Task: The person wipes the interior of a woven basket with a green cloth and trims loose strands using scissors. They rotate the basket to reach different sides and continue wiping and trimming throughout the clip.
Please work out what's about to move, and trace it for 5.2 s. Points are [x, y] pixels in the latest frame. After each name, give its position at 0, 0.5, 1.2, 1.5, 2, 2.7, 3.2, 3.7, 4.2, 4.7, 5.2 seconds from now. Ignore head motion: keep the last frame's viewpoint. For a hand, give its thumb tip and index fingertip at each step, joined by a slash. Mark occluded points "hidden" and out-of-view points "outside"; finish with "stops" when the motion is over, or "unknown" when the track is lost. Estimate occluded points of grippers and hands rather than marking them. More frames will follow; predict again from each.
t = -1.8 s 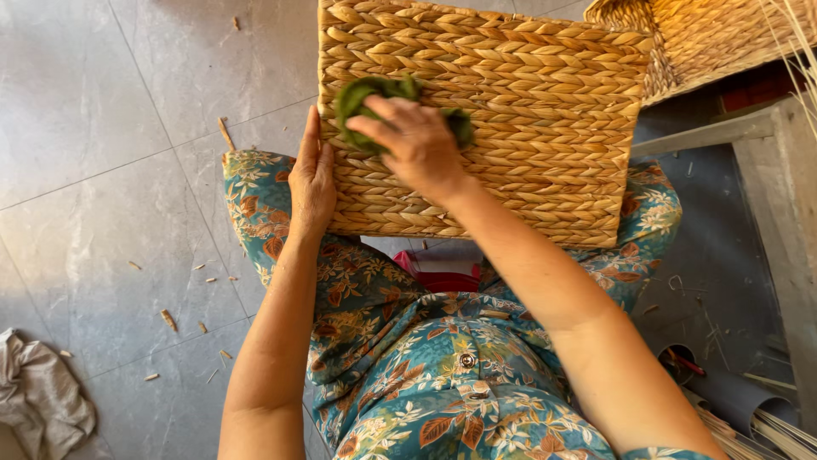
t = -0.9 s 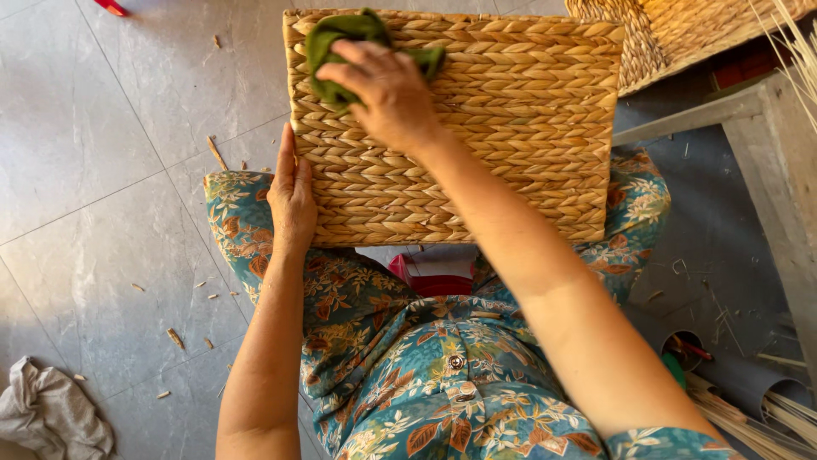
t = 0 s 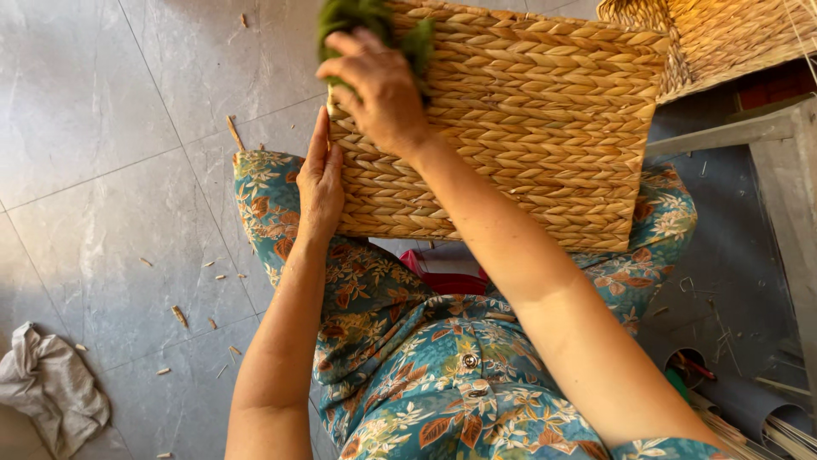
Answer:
rectangular woven basket: [492, 125] [494, 132] [484, 140] [481, 146] [479, 144] [482, 151] [477, 148] [476, 148] [473, 144] [480, 141] [486, 132]
green cloth: [368, 38] [622, 113] [419, 171] [593, 207] [369, 198] [550, 217] [374, 198] [559, 218] [379, 182] [570, 196] [365, 171]
left hand: [336, 145]/[322, 108] [336, 142]/[329, 109] [328, 141]/[321, 109] [330, 142]/[321, 108] [325, 139]/[316, 104] [328, 142]/[320, 109] [319, 142]/[314, 109] [323, 143]/[316, 110] [319, 140]/[315, 107] [326, 144]/[318, 112] [321, 140]/[320, 108]
right hand: [332, 92]/[326, 74] [627, 151]/[616, 127] [432, 218]/[410, 203] [590, 251]/[576, 234] [362, 261]/[338, 254] [534, 264]/[530, 249] [397, 248]/[378, 238] [540, 267]/[540, 245] [388, 246]/[369, 217] [536, 256]/[547, 221] [359, 242]/[338, 215]

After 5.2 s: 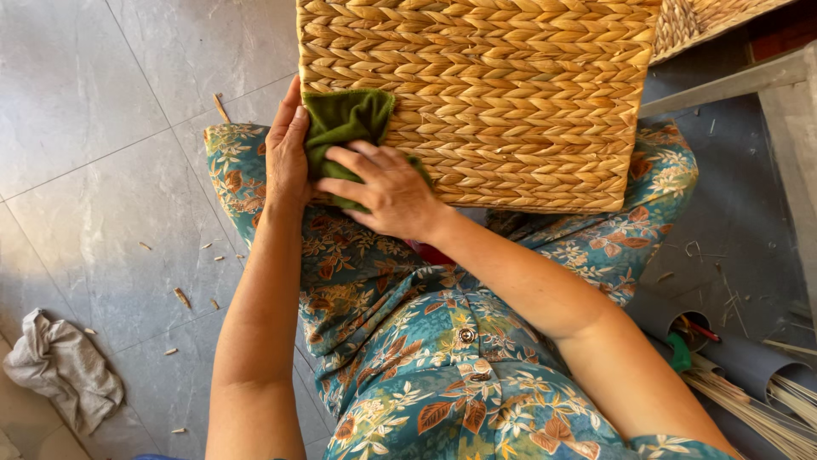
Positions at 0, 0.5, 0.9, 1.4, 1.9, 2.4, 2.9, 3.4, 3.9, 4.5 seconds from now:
rectangular woven basket: [475, 92] [467, 99] [456, 91] [456, 93] [470, 81] [492, 109] [484, 107] [481, 99] [466, 77] [465, 74]
green cloth: [349, 138] [601, 149] [348, 116] [626, 105] [643, 185] [723, 88] [647, 222] [694, 164] [691, 116] [351, 143]
left hand: [302, 108]/[300, 75] [305, 110]/[300, 77] [292, 110]/[291, 78] [296, 112]/[299, 85] [316, 142]/[305, 110] [303, 52]/[295, 1] [280, 162]/[270, 129] [283, 67]/[269, 48] [296, 53]/[274, 17] [299, 87]/[280, 49]
right hand: [347, 212]/[322, 184] [574, 192]/[583, 173] [343, 192]/[331, 168] [644, 140]/[652, 119] [638, 169]/[654, 143] [747, 63]/[739, 42] [668, 181]/[672, 154] [745, 113]/[746, 86] [737, 83]/[743, 57] [360, 178]/[343, 148]

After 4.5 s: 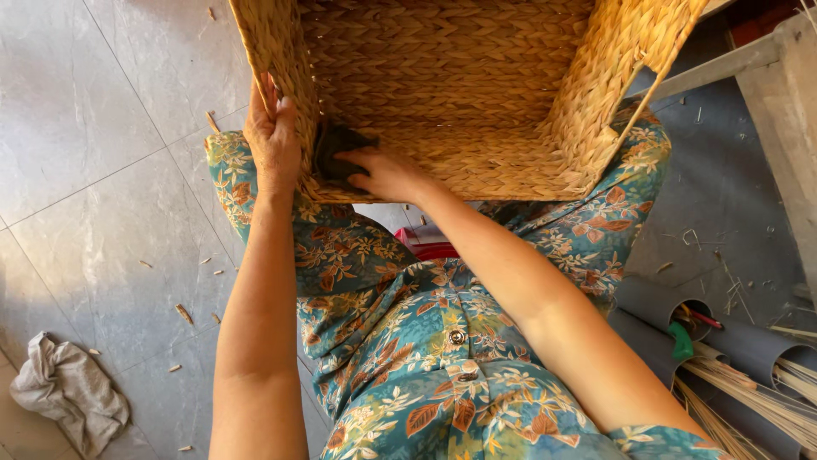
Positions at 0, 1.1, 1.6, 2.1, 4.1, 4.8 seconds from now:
rectangular woven basket: [447, 77] [450, 100] [453, 102] [444, 102] [440, 108] [440, 108]
green cloth: [340, 151] [445, 135] [367, 162] [537, 147] [523, 118] [523, 118]
metal scissors: hidden hidden hidden hidden [769, 299] [465, 164]
left hand: [285, 99]/[265, 63] [289, 100]/[265, 61] [288, 95]/[265, 60] [287, 98]/[265, 62] [354, 113]/[366, 97] [409, 139]/[407, 136]
right hand: [351, 185]/[333, 156] [474, 159]/[460, 134] [382, 192]/[365, 177] [552, 162]/[546, 136] [750, 269]/[758, 240] [471, 183]/[471, 152]

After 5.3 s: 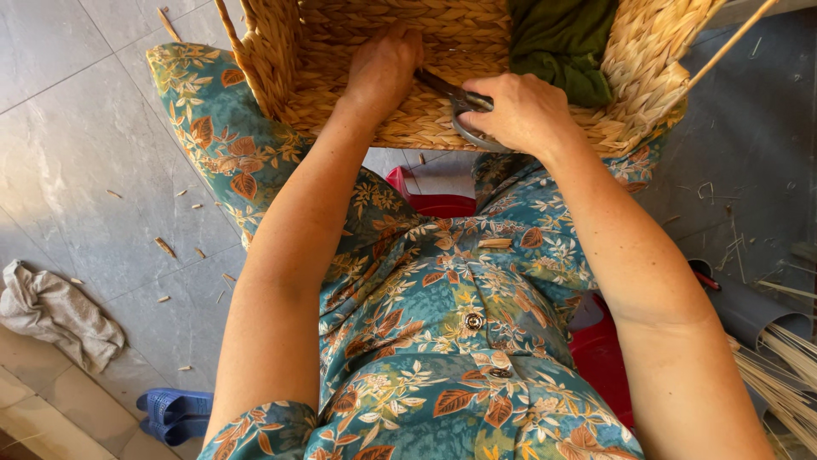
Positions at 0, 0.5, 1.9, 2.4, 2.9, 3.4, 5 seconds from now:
rectangular woven basket: [460, 36] [460, 36] [460, 36] [460, 36] [460, 36] [460, 36] [482, 14]
metal scissors: [466, 102] [496, 98] [531, 129] [516, 118] [539, 123] [537, 116] hidden
left hand: [411, 57]/[414, 52] [406, 24]/[405, 20] [477, 72]/[475, 70] [484, 68]/[478, 68] [368, 12]/[365, 12] [330, 35]/[323, 31] [428, 150]/[448, 112]
right hand: [462, 120]/[468, 86] [498, 113]/[497, 86] [533, 156]/[544, 117] [512, 136]/[523, 105] [540, 140]/[544, 103] [540, 136]/[544, 100] outside

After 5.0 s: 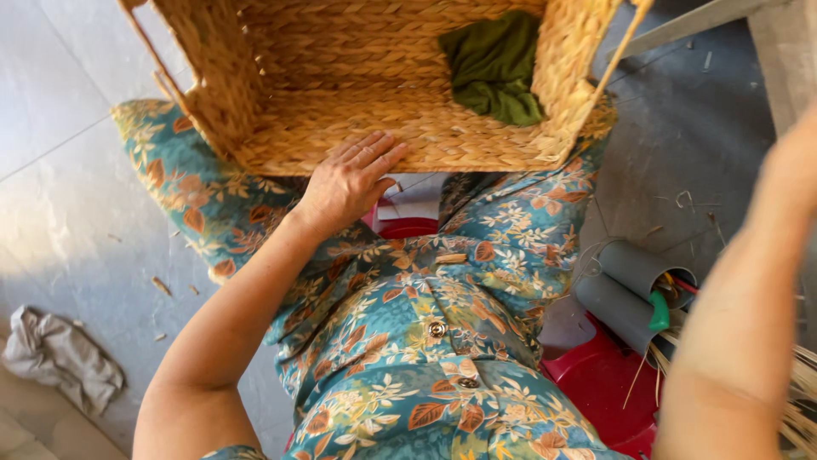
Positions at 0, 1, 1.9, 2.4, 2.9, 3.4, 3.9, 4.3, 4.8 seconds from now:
green cloth: [493, 66] [300, 110] [291, 132] [491, 122] [296, 111] [448, 96] [377, 130] [419, 106] [404, 129]
left hand: [389, 176]/[401, 140] [219, 64]/[185, 21] [223, 62]/[189, 21] [221, 68]/[191, 25] stops
right hand: [751, 89]/[760, 60] [310, 138]/[293, 104] [312, 156]/[308, 141] [509, 137]/[511, 126] [330, 132]/[316, 109] [442, 116]/[449, 105] [413, 148]/[416, 132] [420, 139]/[432, 139] [443, 150]/[447, 132]

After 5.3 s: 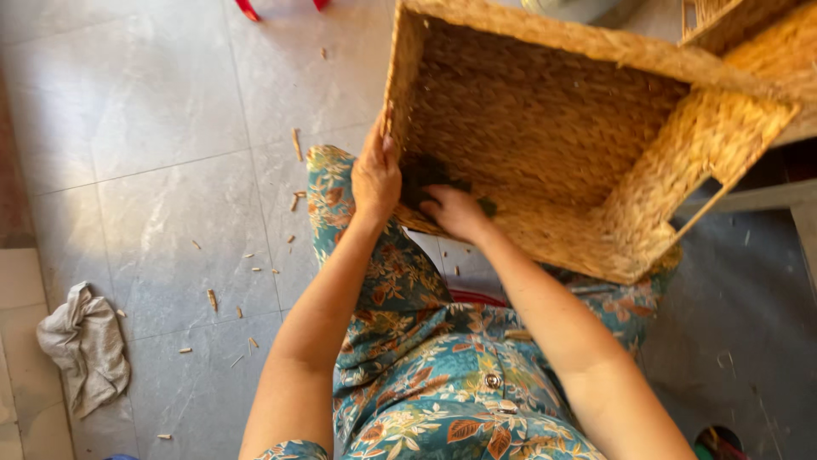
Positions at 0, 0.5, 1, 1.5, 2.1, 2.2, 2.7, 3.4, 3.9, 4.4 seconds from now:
rectangular woven basket: [568, 141] [576, 134] [578, 132] [578, 126] [578, 130] [579, 133] [581, 134] [535, 145] [514, 139] [536, 136]
green cloth: [431, 183] [569, 207] [428, 201] [565, 219] [474, 215] [521, 225] [460, 203] [530, 212] [489, 196] [537, 225]
left hand: [389, 138]/[382, 110] [404, 137]/[397, 103] [403, 135]/[395, 102] [406, 134]/[399, 101] [405, 138]/[397, 103] [405, 137]/[398, 103] [402, 135]/[396, 103] [384, 141]/[377, 108] [375, 142]/[368, 107] [385, 131]/[380, 98]
right hand: [428, 203]/[432, 185] [570, 220]/[583, 206] [430, 214]/[435, 194] [569, 231]/[577, 221] [503, 244]/[498, 224] [547, 251]/[543, 233] [450, 227]/[448, 197] [497, 215]/[503, 223] [503, 220]/[504, 204] [550, 232]/[557, 225]

